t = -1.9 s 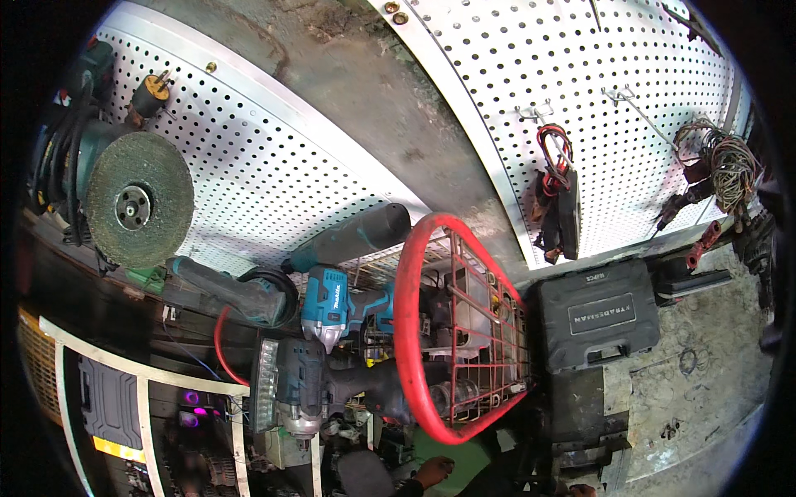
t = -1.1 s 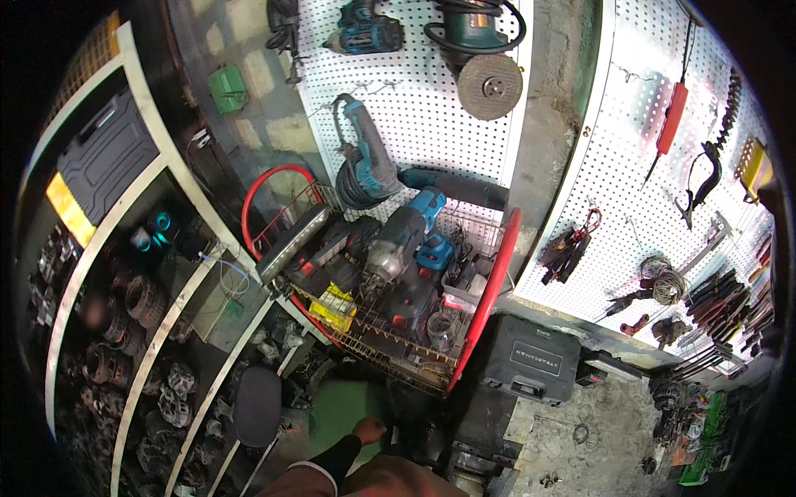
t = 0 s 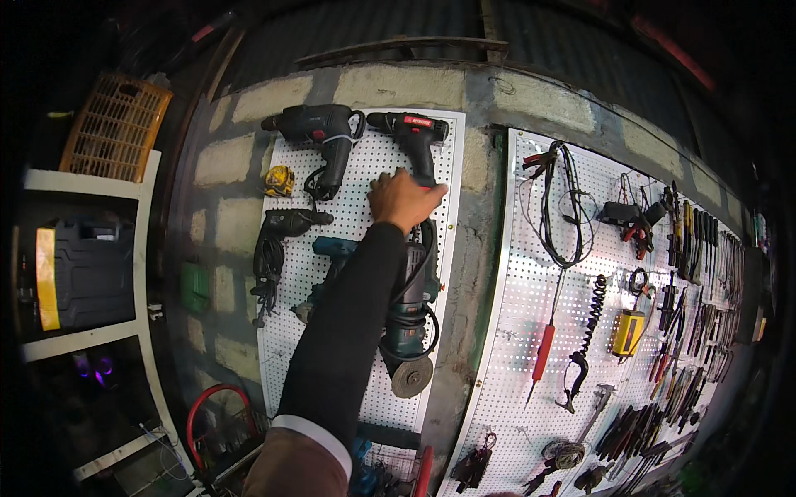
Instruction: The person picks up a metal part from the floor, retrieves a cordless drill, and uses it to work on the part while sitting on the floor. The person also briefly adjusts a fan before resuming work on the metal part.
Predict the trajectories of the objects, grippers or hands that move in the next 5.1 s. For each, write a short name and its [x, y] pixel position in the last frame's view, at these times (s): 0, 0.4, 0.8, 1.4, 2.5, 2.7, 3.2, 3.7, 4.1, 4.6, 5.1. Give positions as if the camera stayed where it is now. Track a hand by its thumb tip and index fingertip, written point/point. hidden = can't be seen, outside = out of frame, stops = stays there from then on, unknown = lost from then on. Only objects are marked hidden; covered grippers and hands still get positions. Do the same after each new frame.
black and red cordless drill: [414, 137] [412, 137] [413, 127] [507, 195] hidden hidden hidden hidden hidden hidden hidden
left hand: [440, 190]/[405, 180] [432, 162]/[414, 144] [436, 152]/[417, 135] [516, 162]/[503, 150] unknown

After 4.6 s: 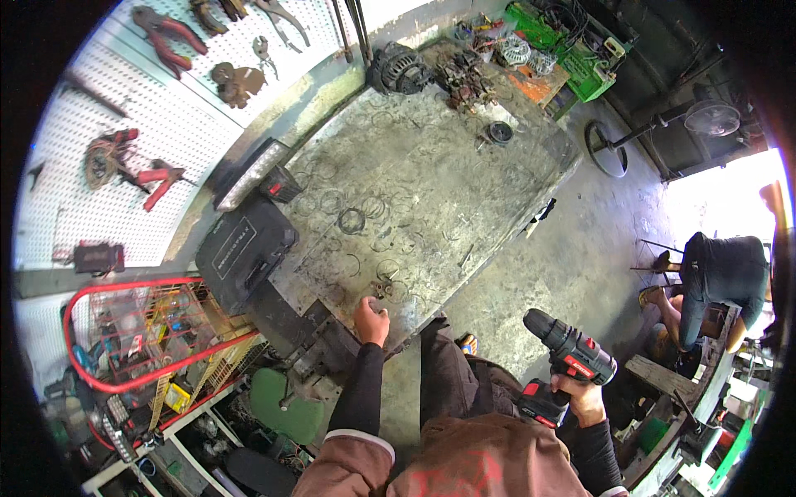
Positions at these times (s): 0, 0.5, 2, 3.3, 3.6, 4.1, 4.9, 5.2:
black and red cordless drill: [572, 358] [552, 331] [612, 334] [643, 332] [637, 341] [640, 342] [645, 351] [653, 356]
small rotary brush bit: [377, 298] [376, 296] [595, 277] hidden hidden hidden hidden hidden
left hand: [385, 309]/[374, 302] [375, 304]/[367, 299] [594, 287]/[595, 272] [639, 317]/[637, 262] [641, 322]/[638, 273] [645, 306]/[637, 264] [648, 312]/[638, 262] [653, 345]/[651, 290]
right hand: [552, 381]/[560, 358] [530, 355]/[535, 329] [593, 365]/[586, 331] [609, 365]/[597, 334] [616, 373]/[606, 344] [619, 379]/[610, 347] [618, 387]/[613, 355] [616, 387]/[613, 352]

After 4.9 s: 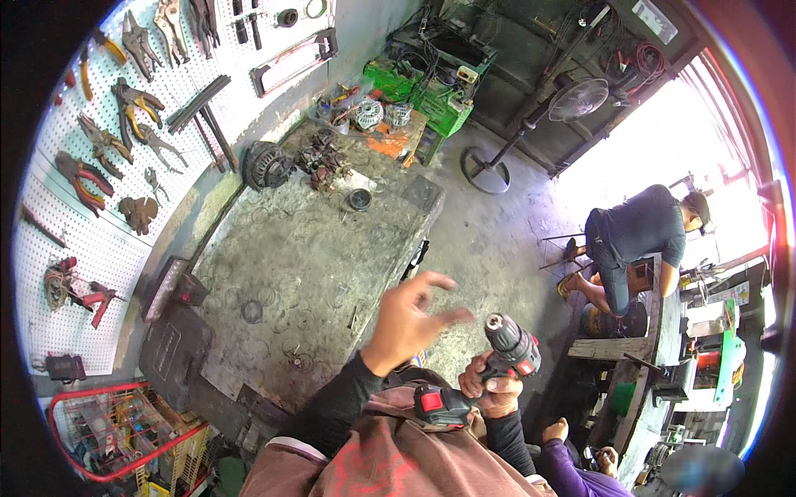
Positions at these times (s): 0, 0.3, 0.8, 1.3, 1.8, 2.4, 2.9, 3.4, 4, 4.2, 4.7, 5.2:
black and red cordless drill: [511, 353] [511, 357] [512, 354] [502, 355] [507, 351] [511, 347] [514, 345] [553, 312] [621, 243] [603, 217] [626, 172] [637, 155]
small rotary brush bit: hidden hidden [444, 293] [463, 299] [459, 300] [465, 292] [474, 274] [528, 248] [614, 196] [599, 173] [622, 142] [635, 132]
left hand: [474, 327]/[453, 289] [489, 352]/[474, 307] [445, 282]/[459, 270] [472, 300]/[471, 285] [483, 330]/[469, 284] [508, 335]/[512, 297] [496, 310]/[502, 283] [552, 277]/[560, 260] [636, 208]/[626, 217] [619, 183]/[614, 189] [630, 152]/[629, 156] [645, 142]/[641, 145]
right hand: [494, 391]/[479, 367] [492, 391]/[479, 363] [491, 387]/[480, 364] [481, 387]/[469, 363] [481, 384]/[467, 357] [483, 377]/[473, 352] [484, 367]/[478, 343] [522, 335]/[515, 316] [607, 257]/[595, 245] [592, 230]/[580, 233] [621, 161]/[629, 160] [632, 145]/[637, 147]

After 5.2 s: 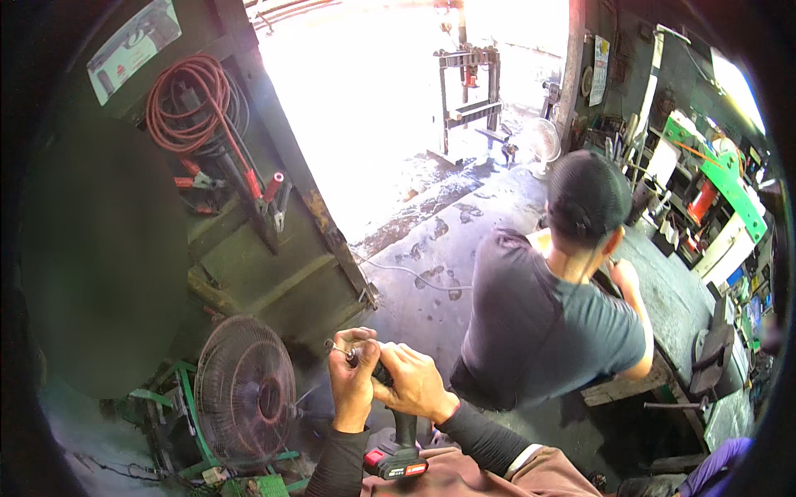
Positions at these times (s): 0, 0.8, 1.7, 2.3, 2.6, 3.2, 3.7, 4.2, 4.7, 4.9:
black and red cordless drill: [400, 410] [390, 241] [402, 206] [452, 195] [454, 184] [441, 173] [428, 139] [443, 133] [492, 129] [521, 141]
small rotary brush bit: [333, 347] [385, 193] [403, 181] [468, 172] [472, 160] [450, 159] [427, 132] [448, 126] [489, 109] [528, 129]
left hand: [369, 341]/[376, 342] [403, 202]/[391, 206] [402, 194]/[407, 190] [364, 287]/[361, 292] [360, 180]/[363, 184] [420, 179]/[429, 187] [417, 148]/[422, 151] [434, 141]/[437, 144] [490, 126]/[493, 128] [515, 131]/[522, 141]
right hand: [368, 383]/[376, 350] [382, 220]/[398, 209] [398, 194]/[409, 195] [454, 182]/[463, 185] [457, 171]/[463, 175] [443, 166]/[453, 166] [423, 132]/[432, 135] [438, 125]/[450, 132] [482, 134]/[484, 136] [509, 138]/[512, 141]

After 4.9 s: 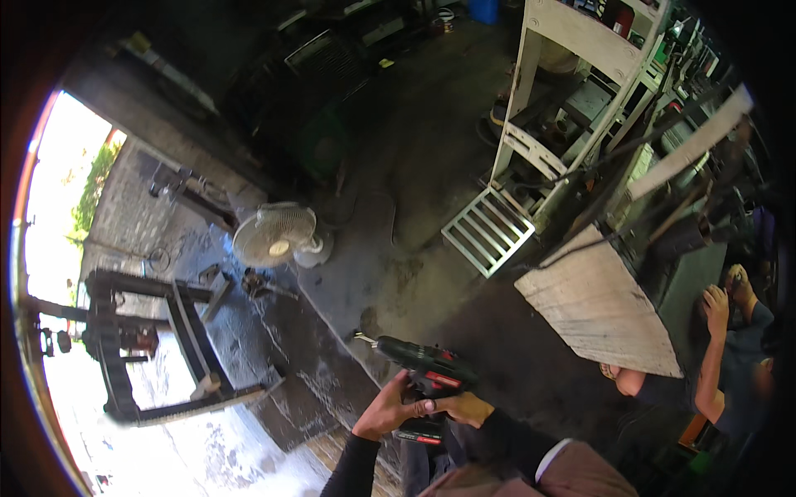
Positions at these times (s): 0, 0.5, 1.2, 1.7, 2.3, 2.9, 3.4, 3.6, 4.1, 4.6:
black and red cordless drill: [429, 373] [470, 369] [464, 375] [359, 334] [265, 354] [259, 318] [273, 330] [279, 334] [275, 341] [263, 293]
small rotary brush bit: [361, 335] [473, 335] [451, 365] [352, 320] [245, 353] [243, 320] [265, 336] [272, 336] [264, 337] [256, 291]
slatted metal stool: [489, 231] [489, 231] [405, 273] [276, 354] [236, 346] [286, 368] [305, 374] [294, 365] [291, 353] [291, 353]
left hand: [431, 405]/[424, 368] [452, 258]/[451, 260] [383, 313]/[388, 305] [271, 384]/[271, 374] [234, 359]/[234, 353] [300, 359]/[302, 360] [331, 356]/[334, 355] [322, 354]/[321, 352] [305, 378]/[308, 378] [248, 329]/[247, 326]
right hand: [425, 407]/[420, 394] [439, 377]/[446, 372] [449, 408]/[444, 395] [346, 367]/[346, 356] [255, 367]/[255, 362] [254, 331]/[256, 329] [267, 341]/[271, 343] [272, 346]/[274, 348] [262, 351]/[268, 354] [259, 304]/[265, 303]

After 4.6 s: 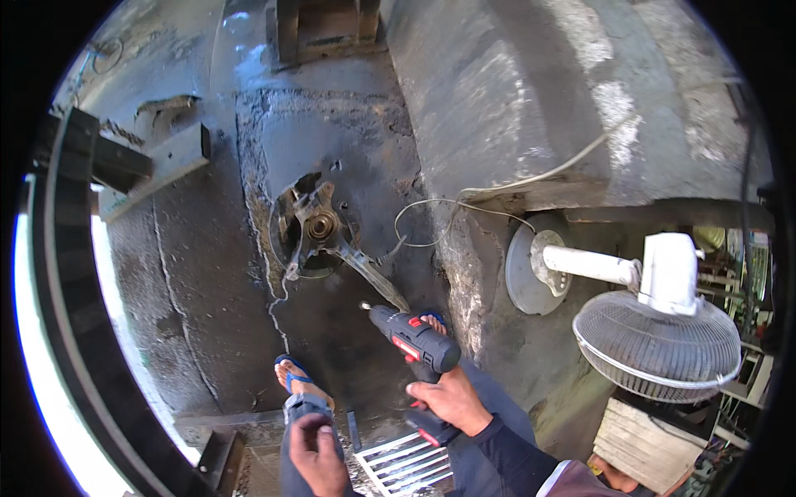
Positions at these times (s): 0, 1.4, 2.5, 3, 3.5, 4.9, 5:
black and red cordless drill: [418, 345] [343, 294] [387, 353] [381, 301] [378, 317] hidden hidden
white electric fan: [657, 342] [657, 342] [673, 347] [679, 342] [670, 367] stops
left hand: [329, 433]/[325, 424] [613, 438]/[656, 425] [700, 376]/[731, 349] [693, 381]/[728, 363] [691, 400]/[717, 398] [685, 411]/[722, 383] [685, 411]/[722, 384]
right hand: [413, 392]/[417, 378] [350, 342]/[353, 318] [382, 374]/[377, 346] [361, 353]/[359, 330] [372, 352]/[365, 321] [357, 314]/[362, 285] [357, 315]/[361, 285]

